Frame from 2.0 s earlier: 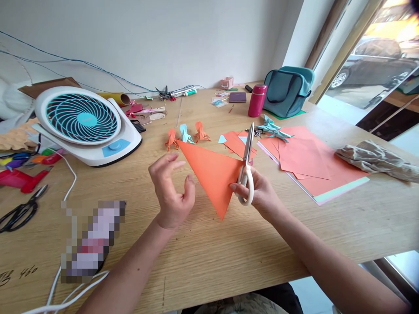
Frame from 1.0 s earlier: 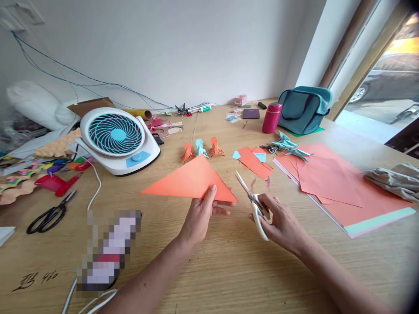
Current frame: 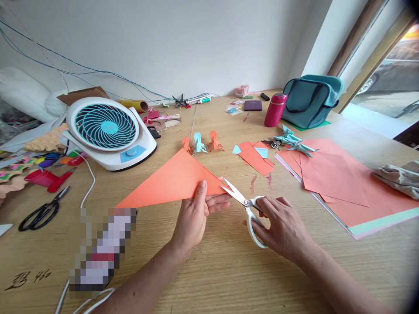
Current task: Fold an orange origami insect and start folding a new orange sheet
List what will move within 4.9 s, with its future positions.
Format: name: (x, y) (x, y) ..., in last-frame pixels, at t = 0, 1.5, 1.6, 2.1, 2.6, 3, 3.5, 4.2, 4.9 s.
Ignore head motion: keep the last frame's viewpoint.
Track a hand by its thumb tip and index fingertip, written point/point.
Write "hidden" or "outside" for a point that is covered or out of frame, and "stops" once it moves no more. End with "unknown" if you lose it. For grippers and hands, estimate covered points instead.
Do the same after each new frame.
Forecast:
left hand: (210, 179)/(215, 178) (210, 178)/(207, 178) (210, 178)/(207, 179) (210, 179)/(209, 184) (213, 180)/(213, 184) (212, 180)/(212, 186) (215, 182)/(215, 187) (213, 184)/(217, 189) (216, 184)/(223, 193)

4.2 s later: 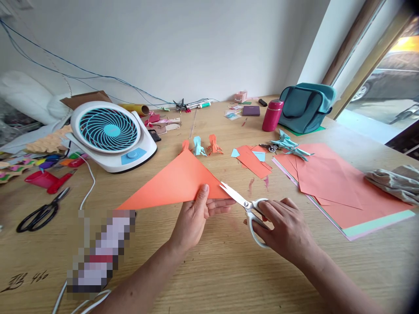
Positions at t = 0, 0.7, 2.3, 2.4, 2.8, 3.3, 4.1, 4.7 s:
folded orange paper triangle: (178, 183) (182, 184) hidden (202, 229) (251, 273) (238, 255) (229, 187) (239, 193)
white-handled scissors: (250, 208) (248, 208) (248, 207) (252, 205) (251, 204) (253, 203) (266, 193) (279, 191)
right hand: (251, 216)/(259, 218) (249, 217)/(256, 214) (252, 216)/(258, 217) (254, 213)/(261, 216) (241, 208)/(246, 213) (244, 209)/(247, 214) (251, 204)/(251, 200) (264, 201)/(262, 196)

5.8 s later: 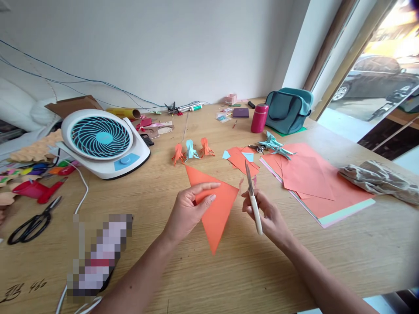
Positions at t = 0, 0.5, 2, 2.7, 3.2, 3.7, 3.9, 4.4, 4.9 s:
folded orange paper triangle: (215, 202) (200, 201) (205, 186) (181, 178) stops
white-handled scissors: (253, 197) (246, 201) (249, 199) (235, 210) stops
left hand: (216, 195)/(219, 186) (202, 191)/(205, 177) (226, 207)/(229, 189) (215, 198)/(205, 174) (216, 198)/(201, 172) (214, 197)/(198, 172) stops
right hand: (244, 206)/(243, 200) (243, 209)/(253, 211) (236, 212)/(236, 204) (235, 223)/(238, 218) (234, 221)/(240, 218) (234, 219)/(241, 219) (234, 219)/(243, 220) stops

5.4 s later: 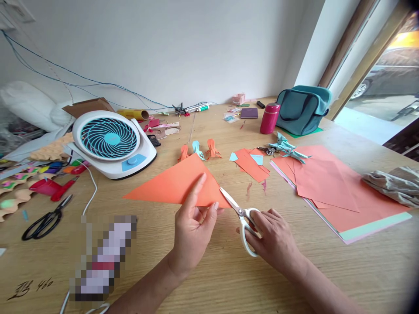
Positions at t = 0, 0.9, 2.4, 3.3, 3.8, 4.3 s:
folded orange paper triangle: (183, 184) (188, 187) (184, 189) (190, 194) (192, 196) (186, 191)
white-handled scissors: (244, 216) (242, 216) (250, 208) (242, 216) (242, 215) (246, 215)
left hand: (217, 204)/(204, 177) (218, 206)/(206, 179) (206, 187)/(214, 181) (211, 192)/(218, 185) (213, 193)/(209, 178) (205, 189)/(214, 181)
right hand: (246, 225)/(255, 233) (244, 227)/(252, 231) (247, 224)/(251, 221) (242, 226)/(251, 228) (243, 226)/(252, 227) (244, 227)/(255, 232)

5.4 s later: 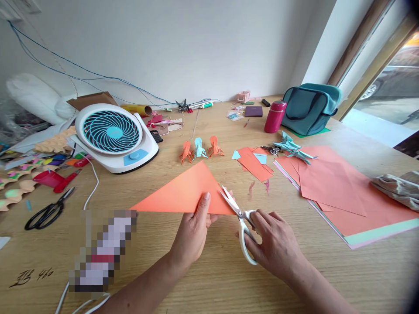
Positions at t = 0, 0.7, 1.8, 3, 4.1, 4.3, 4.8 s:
white-handled scissors: (242, 219) (244, 217) (240, 218) (241, 216) (241, 216) (242, 216) (251, 206)
left hand: (213, 191)/(215, 181) (223, 200)/(220, 188) (217, 197)/(220, 193) (216, 196)/(219, 192) (212, 194)/(213, 184) (212, 194)/(213, 184) (215, 193)/(220, 186)
right hand: (242, 229)/(249, 231) (243, 228)/(251, 229) (242, 226)/(249, 226) (245, 222)/(252, 223) (245, 223)/(253, 226) (246, 222)/(253, 227) (252, 214)/(260, 222)

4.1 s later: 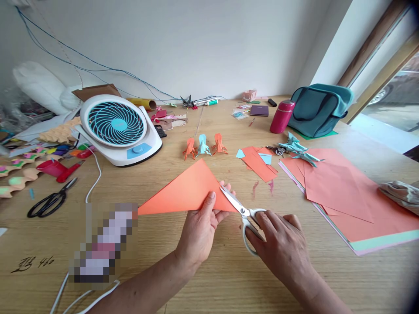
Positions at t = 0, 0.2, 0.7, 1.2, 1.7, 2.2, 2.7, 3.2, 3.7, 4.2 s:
folded orange paper triangle: (192, 191) (193, 190) (195, 189) (208, 190) (213, 192) (209, 194) (223, 200) (243, 201) (242, 207) (237, 242)
white-handled scissors: (246, 215) (246, 215) (256, 205) (271, 199) (285, 195) (288, 197) (301, 206) stops
left hand: (217, 191)/(218, 181) (217, 191)/(218, 181) (220, 190)/(225, 183) (228, 196)/(234, 192) (233, 201)/(240, 200) (239, 207)/(238, 210) (246, 213)/(244, 221) (256, 236)/(252, 222) (241, 228)/(262, 234) (241, 216)/(244, 215)
right hand: (249, 222)/(256, 226) (250, 221)/(257, 227) (256, 214)/(264, 222) (272, 207)/(280, 212) (285, 203)/(294, 204) (289, 205)/(295, 205) (272, 200)/(268, 201) (255, 210)/(258, 221) (257, 211)/(257, 222) (254, 232)/(248, 232)

